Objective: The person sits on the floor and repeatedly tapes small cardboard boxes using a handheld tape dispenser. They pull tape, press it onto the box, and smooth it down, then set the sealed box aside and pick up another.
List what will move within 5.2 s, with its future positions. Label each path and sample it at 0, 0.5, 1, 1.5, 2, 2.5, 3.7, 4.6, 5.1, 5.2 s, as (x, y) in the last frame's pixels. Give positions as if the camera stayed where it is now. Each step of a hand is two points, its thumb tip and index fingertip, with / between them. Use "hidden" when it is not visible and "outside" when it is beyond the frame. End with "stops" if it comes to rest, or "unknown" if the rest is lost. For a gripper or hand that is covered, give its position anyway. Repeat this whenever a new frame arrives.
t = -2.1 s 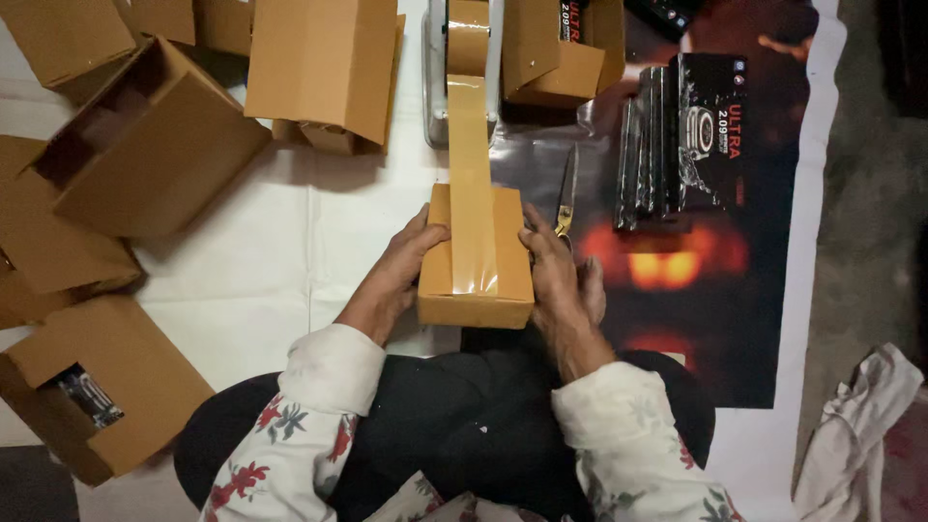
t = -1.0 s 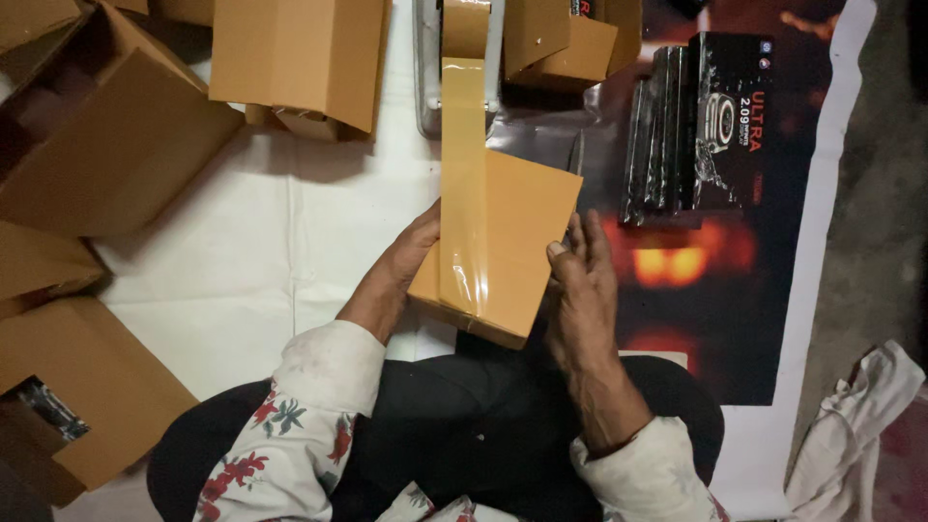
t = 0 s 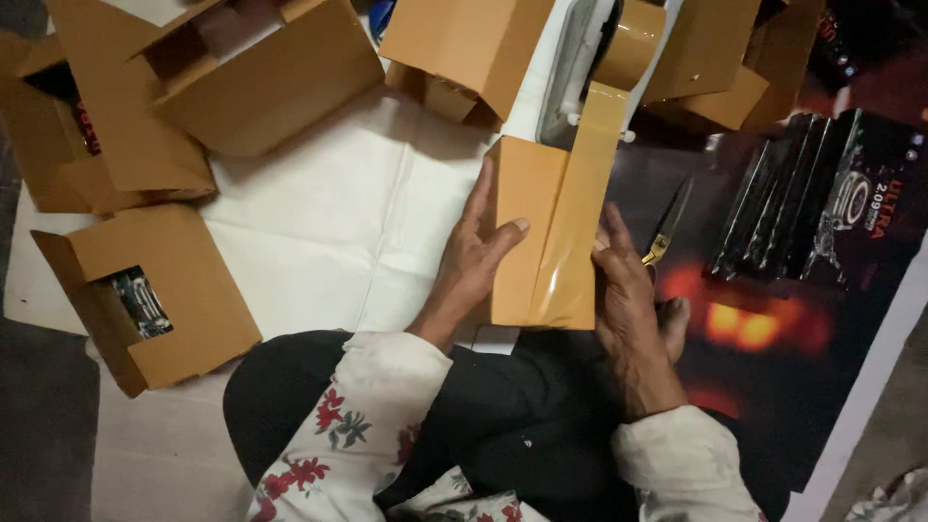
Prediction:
small taped cardboard box: (541, 235) (547, 250) (549, 251) (550, 247) (553, 246) (554, 238) (544, 255) (555, 238) stops
left hand: (523, 226)/(487, 160) (527, 232)/(509, 174) (525, 235)/(507, 178) (526, 237)/(511, 173) (527, 238)/(512, 170) (516, 195)/(521, 189) (527, 215)/(531, 204) (549, 318)/(496, 231) (549, 296)/(500, 227) (547, 279)/(505, 233)
right hand: (596, 253)/(604, 205) (601, 264)/(614, 229) (607, 244)/(594, 209) (608, 227)/(608, 193) (609, 225)/(611, 190) (610, 225)/(615, 190) (557, 192)/(608, 134) (555, 239)/(585, 217) stops

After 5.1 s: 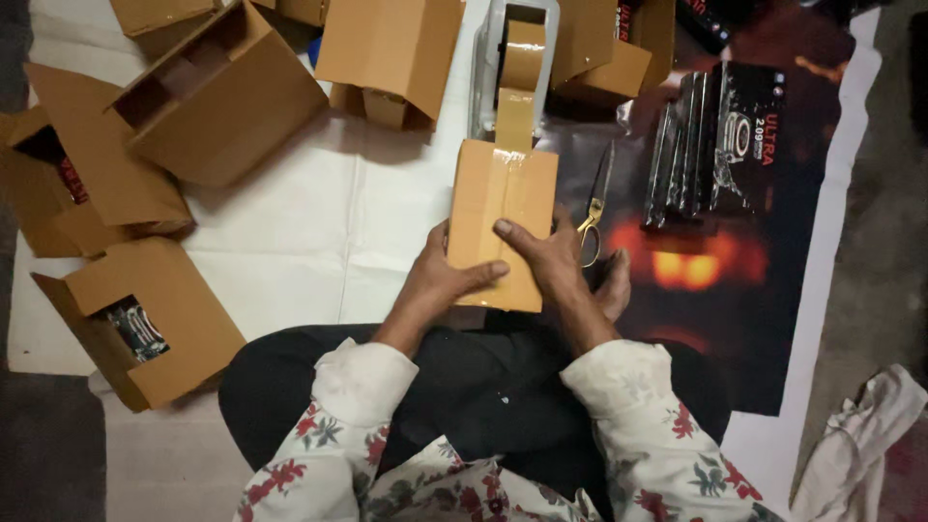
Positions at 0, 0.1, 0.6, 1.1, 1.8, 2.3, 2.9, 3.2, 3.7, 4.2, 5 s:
small taped cardboard box: (502, 225) (504, 227) (515, 233) (516, 246) (503, 244) (508, 248) (505, 249) (506, 248) (499, 247) (508, 254) (500, 284)
gold-handled scissors: (594, 212) (594, 212) (594, 212) (594, 212) (594, 212) (594, 212) (594, 212) (594, 212) (594, 212) (607, 218) (634, 212)
left hand: (506, 275)/(458, 221) (503, 260)/(465, 227) (509, 265)/(470, 236) (454, 109)/(506, 165) (533, 157)/(527, 175) (527, 178)/(519, 186) (538, 196)/(518, 189) (541, 189)/(517, 186) (521, 207)/(502, 200) (533, 184)/(517, 194) (516, 192)/(508, 206)
right hand: (501, 230)/(535, 208) (503, 225)/(535, 203) (514, 164)/(511, 172) (520, 174)/(521, 179) (504, 218)/(552, 196) (503, 221)/(554, 198) (498, 224)/(552, 200) (496, 222)/(553, 200) (490, 222)/(547, 195) (554, 242)/(581, 258) (514, 247)/(535, 233)

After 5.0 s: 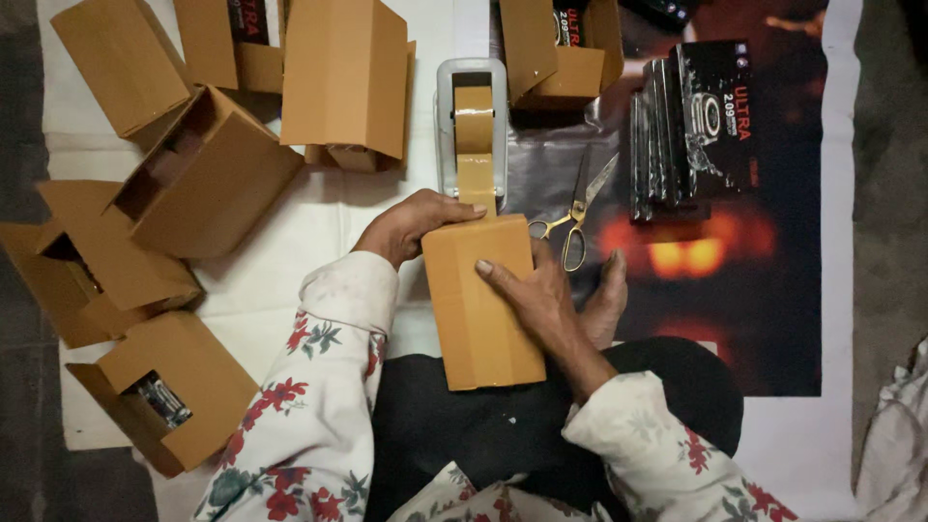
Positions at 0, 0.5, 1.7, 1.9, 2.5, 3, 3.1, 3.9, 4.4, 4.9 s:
small taped cardboard box: (483, 303) (479, 317) (485, 346) (507, 348) (522, 406) (504, 404) (496, 399) (499, 340) (463, 304) (470, 293)
left hand: (480, 209)/(480, 222) (476, 205)/(482, 220) (462, 221)/(467, 235) (502, 258)/(506, 274) (526, 374)/(515, 371) (526, 450)/(524, 393) (507, 441)/(513, 394) (472, 392)/(414, 340) (459, 317)/(450, 316) (458, 306)/(462, 295)
right hand: (483, 266)/(507, 245) (476, 268)/(477, 263) (485, 314)/(501, 272) (520, 373)/(534, 286) (553, 413)/(545, 365) (525, 421)/(530, 370) (523, 424)/(528, 377) (538, 345)/(526, 284) (507, 313)/(531, 259) (500, 318)/(540, 264)

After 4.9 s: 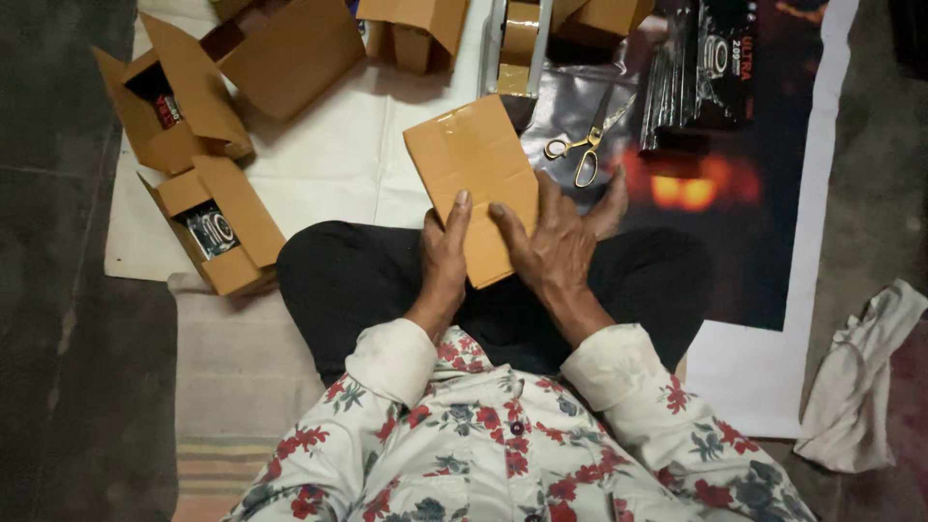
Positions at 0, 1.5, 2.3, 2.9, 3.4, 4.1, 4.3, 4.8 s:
small taped cardboard box: (474, 187) (494, 175) (468, 202) (475, 220) (478, 227) (485, 214) (492, 206) (507, 180)
left hand: (462, 196)/(466, 199) (497, 232)/(453, 188) (406, 167)/(397, 168) (431, 173)/(426, 174) (424, 176)/(435, 186) (435, 177)/(421, 162) (456, 206)/(432, 182) (514, 270)/(463, 188)
right hand: (495, 206)/(539, 169) (499, 201)/(540, 187) (524, 177)/(536, 168) (508, 180)/(554, 153) (512, 154)/(546, 129) (551, 134)/(537, 165) (575, 98)/(552, 114) (548, 164)/(559, 139)

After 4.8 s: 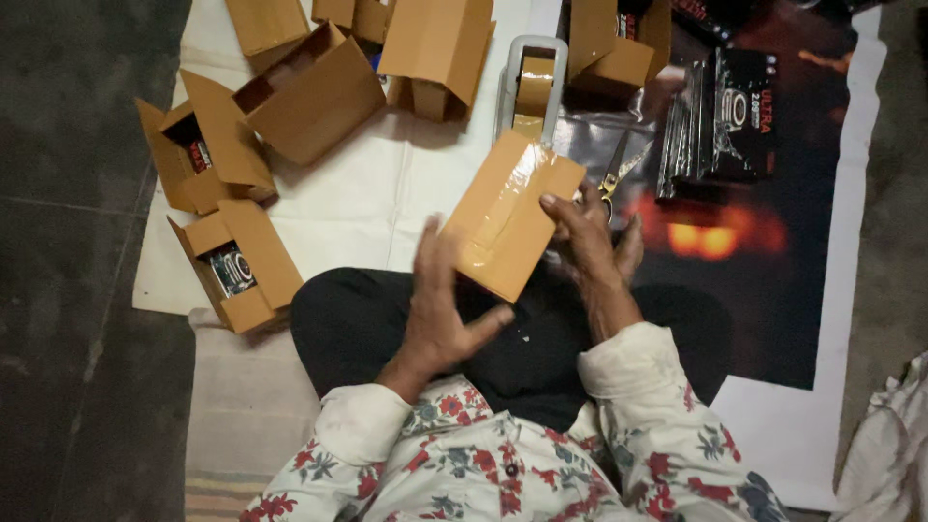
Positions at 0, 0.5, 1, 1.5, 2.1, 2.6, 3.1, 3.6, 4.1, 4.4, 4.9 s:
small taped cardboard box: (510, 215) (503, 203) (497, 236) (259, 32) outside outside outside stops
small cardboard box with black packets inside: (238, 267) (238, 267) (238, 267) (238, 267) (238, 267) (238, 267) (238, 267) (238, 267) (130, 281) (405, 202) (468, 214)
left hand: (513, 309)/(461, 229) (468, 259)/(465, 239) (473, 296)/(463, 265) (274, 137)/(282, 127) outside outside outside (215, 259)/(165, 264) (81, 317)/(65, 314) (363, 208)/(355, 215) (432, 204)/(427, 214)
right hand: (550, 201)/(562, 176) (546, 191)/(558, 156) (529, 168)/(538, 171) (567, 176)/(556, 181) (525, 200)/(528, 196) (512, 195)/(518, 193) (511, 198)/(518, 192) (514, 226)/(523, 215) (508, 223)/(505, 215) (548, 206)/(535, 196) (608, 141)/(575, 161)

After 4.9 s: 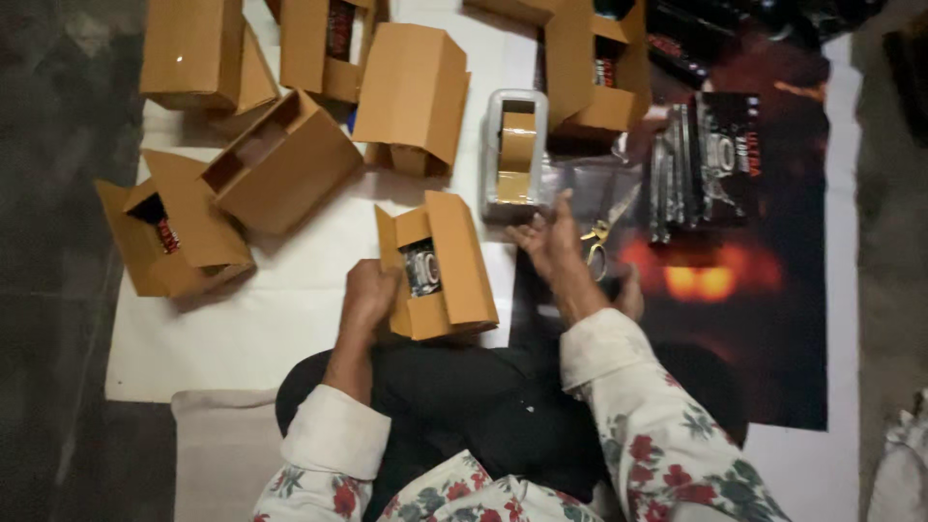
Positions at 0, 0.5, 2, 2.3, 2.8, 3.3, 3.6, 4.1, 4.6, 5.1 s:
small cardboard box with black packets inside: (436, 267) (463, 274) (492, 265) (495, 268) (488, 265) (484, 274) (484, 271) (487, 284) (484, 280) (505, 264)
left hand: (396, 267)/(392, 275) (418, 278)/(417, 285) (477, 258)/(468, 232) (478, 263)/(467, 229) (479, 252)/(459, 224) (485, 260)/(465, 228) (483, 256)/(475, 238) (486, 250)/(480, 244) (481, 247)/(477, 240) (497, 232)/(481, 228)
right hand: (566, 190)/(538, 207) (577, 173)/(530, 183) (486, 246)/(512, 214) (492, 244)/(512, 217) (500, 239)/(511, 216) (497, 237)/(503, 219) (500, 229)/(503, 218) (493, 230)/(494, 229) (528, 162)/(535, 165) (500, 153)/(506, 161)

